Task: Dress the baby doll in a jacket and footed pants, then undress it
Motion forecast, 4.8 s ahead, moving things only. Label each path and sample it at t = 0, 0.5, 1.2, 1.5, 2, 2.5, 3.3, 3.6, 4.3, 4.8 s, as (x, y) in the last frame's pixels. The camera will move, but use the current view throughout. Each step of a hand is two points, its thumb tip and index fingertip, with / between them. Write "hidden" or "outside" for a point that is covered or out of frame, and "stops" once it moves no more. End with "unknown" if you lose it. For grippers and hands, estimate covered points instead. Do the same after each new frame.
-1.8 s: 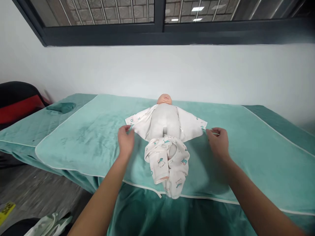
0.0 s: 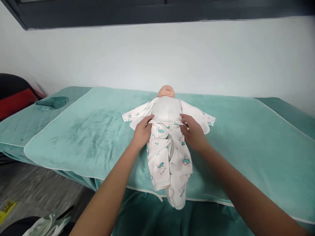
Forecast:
white printed baby pants: (169, 159) (168, 154) (167, 146) (166, 146) (166, 148) (165, 148) (168, 148) (168, 148) (168, 148) (168, 145)
left hand: (151, 124)/(155, 116) (152, 113)/(152, 112) (153, 106)/(151, 108) (154, 110)/(152, 113) (154, 121)/(155, 118) unknown
right hand: (182, 125)/(181, 125) (177, 108)/(180, 110) (176, 102)/(180, 106) (179, 105)/(180, 109) (183, 116)/(183, 115) (182, 120)/(180, 118) (179, 116)/(181, 112) (180, 114)/(182, 113) (182, 113)/(181, 112) (176, 98)/(178, 104)

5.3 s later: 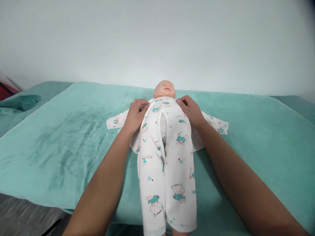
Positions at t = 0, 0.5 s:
right hand: (177, 101)/(178, 105) (182, 103)/(185, 107)

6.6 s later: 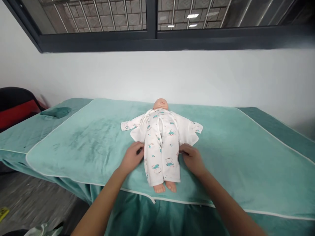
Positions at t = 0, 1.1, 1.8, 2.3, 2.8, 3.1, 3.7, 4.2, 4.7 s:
left hand: (142, 148)/(145, 148) (151, 133)/(148, 136) (152, 124)/(155, 129) (158, 107)/(159, 107) stops
right hand: (185, 153)/(178, 152) (159, 125)/(155, 114) (159, 109)/(164, 112) (162, 109)/(163, 112) (162, 108)/(162, 110) (160, 110)/(161, 111) (160, 111)/(160, 111) (159, 110)/(158, 111) (159, 111)/(157, 112)

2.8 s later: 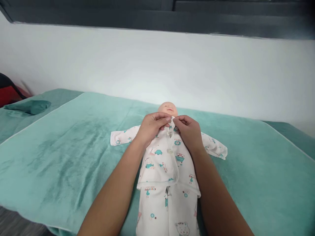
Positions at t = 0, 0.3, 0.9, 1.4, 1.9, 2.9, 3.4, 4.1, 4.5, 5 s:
left hand: (171, 119)/(171, 120) (166, 120)/(167, 120) (168, 119)/(167, 120) (169, 119)/(169, 123) (168, 121)/(169, 120) (164, 123)/(169, 118) (164, 122)/(167, 119) (166, 122)/(168, 119) (167, 125)/(165, 128) (169, 132)/(167, 133)
right hand: (175, 121)/(174, 123) (172, 123)/(173, 124) (171, 124)/(171, 123) (170, 124)/(169, 124) (170, 125)/(167, 127) (172, 126)/(170, 121) (173, 125)/(171, 121) (173, 126)/(171, 123) (173, 121)/(178, 127) (171, 128)/(176, 136)

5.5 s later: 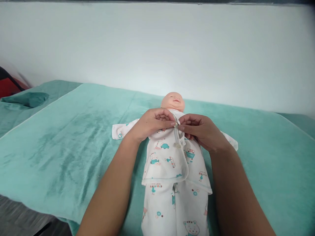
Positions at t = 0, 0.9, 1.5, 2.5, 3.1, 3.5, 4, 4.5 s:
left hand: (177, 125)/(173, 123) (178, 129)/(176, 119) (177, 129)/(182, 121) (177, 127)/(176, 126) (178, 124)/(174, 123) (176, 134)/(175, 135) (183, 152)/(177, 149) (179, 147)/(173, 145)
right hand: (177, 130)/(178, 125) (177, 131)/(176, 124) (176, 131)/(187, 124) (180, 124)/(183, 122) (180, 121)/(180, 120) (177, 138)/(196, 144) (186, 141)/(188, 142) (181, 145)/(185, 139)

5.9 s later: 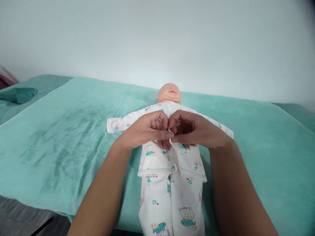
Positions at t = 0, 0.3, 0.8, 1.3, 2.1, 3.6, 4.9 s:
white printed baby jacket: (171, 140) (171, 141) (170, 141) (172, 139) (177, 144) (173, 134) (172, 156)
left hand: (176, 136)/(165, 130) (174, 137)/(165, 130) (171, 138)/(165, 133) (166, 144)/(168, 144) (146, 183)/(143, 178) (105, 130)/(107, 120) outside
right hand: (172, 139)/(172, 131) (171, 139)/(174, 130) (173, 138)/(176, 130) (191, 118)/(188, 123) (197, 161)/(199, 158) (230, 133)/(226, 126) outside

